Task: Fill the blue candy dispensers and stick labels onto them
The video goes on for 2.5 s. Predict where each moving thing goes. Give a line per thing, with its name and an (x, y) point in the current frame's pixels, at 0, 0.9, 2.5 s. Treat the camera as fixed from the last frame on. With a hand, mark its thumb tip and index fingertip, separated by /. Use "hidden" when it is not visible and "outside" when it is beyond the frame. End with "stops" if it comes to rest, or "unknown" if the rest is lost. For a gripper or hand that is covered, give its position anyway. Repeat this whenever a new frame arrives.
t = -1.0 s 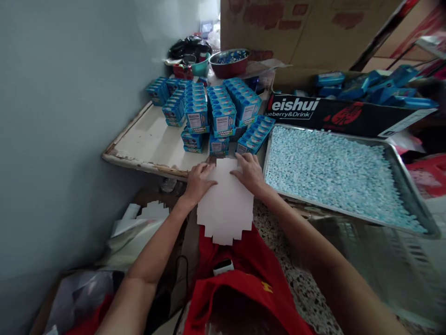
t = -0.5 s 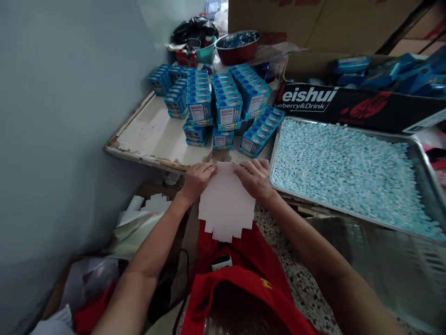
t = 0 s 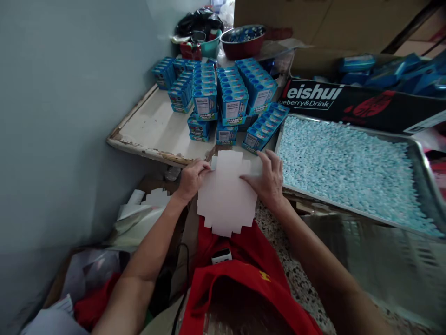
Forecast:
left hand: (211, 169)/(210, 172) (212, 162)/(208, 162) (226, 148)/(220, 149)
right hand: (243, 174)/(253, 156) (235, 161)/(230, 162) (232, 144)/(233, 147)

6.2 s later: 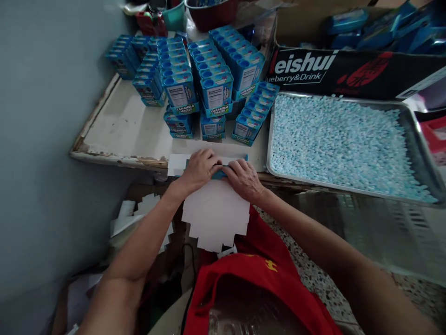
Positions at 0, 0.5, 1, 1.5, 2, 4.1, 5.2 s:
white and blue cardboard tray blank: (209, 156) (211, 155) (212, 150) (210, 149) (219, 158) (206, 195) (214, 165)
left hand: (222, 170)/(218, 165) (210, 171)/(209, 168) (221, 165)/(212, 164) (211, 165)/(200, 163) (195, 165)/(195, 169) unknown
right hand: (223, 178)/(222, 172) (222, 175)/(223, 174) (221, 165)/(226, 163) (223, 167)/(224, 164) (218, 179)/(218, 174) (227, 203)/(224, 209) (222, 165)/(216, 166)

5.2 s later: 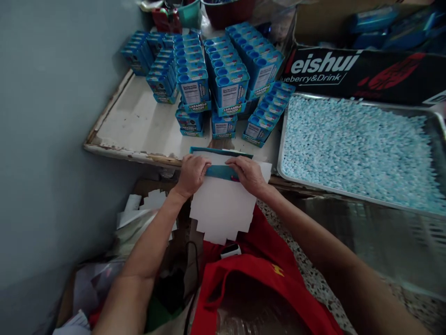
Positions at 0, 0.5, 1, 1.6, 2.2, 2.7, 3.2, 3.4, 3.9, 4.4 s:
white and blue cardboard tray blank: (224, 164) (226, 162) (227, 160) (227, 157) (224, 193) (239, 176) (241, 178) (241, 182) (243, 183) (245, 184)
left hand: (210, 165)/(210, 164) (219, 175)/(215, 164) (218, 173)/(208, 167) (222, 172)/(211, 168) (227, 168)/(218, 159) (224, 160)/(224, 148) (229, 160)/(232, 153) (231, 156)/(233, 153) (233, 154)/(227, 143) (231, 156)/(232, 155)
right hand: (232, 164)/(226, 165) (226, 169)/(229, 168) (224, 170)/(228, 168) (226, 173)/(226, 170) (240, 191)/(242, 196) (249, 157)/(253, 143) (253, 160)/(247, 149) (250, 158)/(244, 154) (248, 148)/(249, 151) (249, 163)/(246, 148)

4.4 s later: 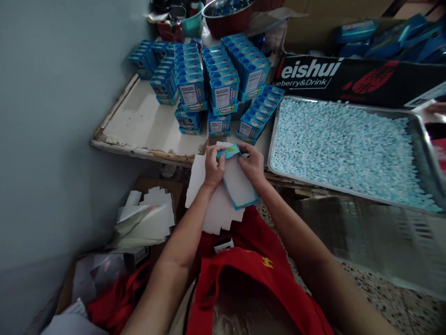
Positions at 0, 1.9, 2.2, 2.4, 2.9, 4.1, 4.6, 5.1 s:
white and blue cardboard tray blank: (237, 178) (226, 184) (220, 182) (209, 179) (136, 130) (143, 125) stops
white and blue cardboard tray blank: (215, 200) (215, 200) (215, 200) (215, 200) (215, 200) (221, 182) (218, 194) (228, 194)
left hand: (224, 152)/(225, 151) (223, 153)/(224, 154) (220, 158)/(220, 151) (198, 168)/(198, 165) (143, 129)/(138, 123) (205, 155)/(205, 157) unknown

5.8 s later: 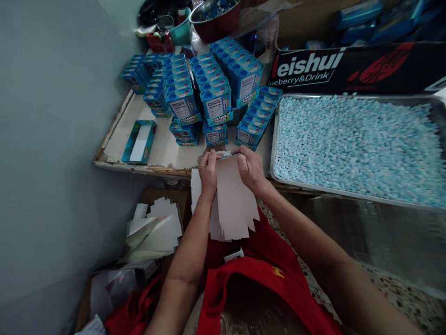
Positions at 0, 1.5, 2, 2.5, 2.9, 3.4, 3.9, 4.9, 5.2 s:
white and blue cardboard tray blank: (233, 195) (207, 199) (216, 190) (215, 181) (214, 175) (215, 172) (218, 194) (141, 268) (154, 266)
stack of flat white cardboard blanks: (199, 194) (199, 194) (199, 194) (199, 194) (199, 194) (199, 194) (199, 194) (184, 224) (150, 235)
left hand: (213, 151)/(222, 159) (224, 172)/(218, 162) (221, 179)/(216, 186) (225, 197)/(219, 181) (226, 182)/(219, 178) (225, 186)/(217, 184) (207, 190)/(209, 192) (163, 227)/(161, 225) (120, 237)/(122, 242)
right hand: (240, 154)/(232, 156) (235, 163)/(238, 159) (243, 159)/(254, 163) (233, 188)/(232, 183) (232, 180)/(236, 177) (232, 181)/(237, 178) (239, 181)/(230, 179) (234, 221)/(202, 221) (220, 232)/(196, 233)

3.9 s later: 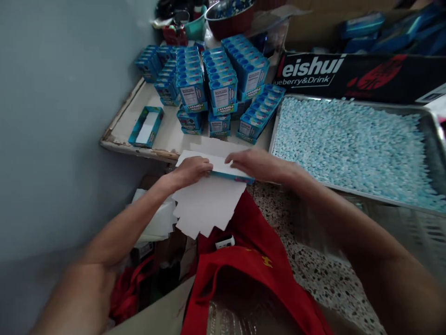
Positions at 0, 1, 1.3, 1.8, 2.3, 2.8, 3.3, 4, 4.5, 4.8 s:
white and blue cardboard tray blank: (216, 160) (208, 174) (202, 186) (217, 159) (226, 154) (223, 154) (222, 151) (226, 163) (227, 170) (227, 168)
stack of flat white cardboard blanks: (208, 205) (181, 206) (147, 214) (160, 204) stops
left hand: (205, 173)/(207, 175) (161, 204)/(159, 203) (119, 211)/(120, 217) (209, 168)/(208, 171) (217, 157)/(210, 159) (218, 174)/(215, 167) (210, 164)/(212, 163) (219, 172)/(214, 153) (211, 148)/(214, 146) (216, 154)/(219, 137)
right hand: (236, 164)/(228, 163) (227, 194)/(199, 188) (214, 206)/(192, 204) (217, 173)/(216, 172) (224, 163)/(227, 164) (221, 163)/(227, 165) (226, 165)/(226, 165) (235, 171)/(233, 174) (240, 147)/(235, 140) (238, 147)/(236, 139)

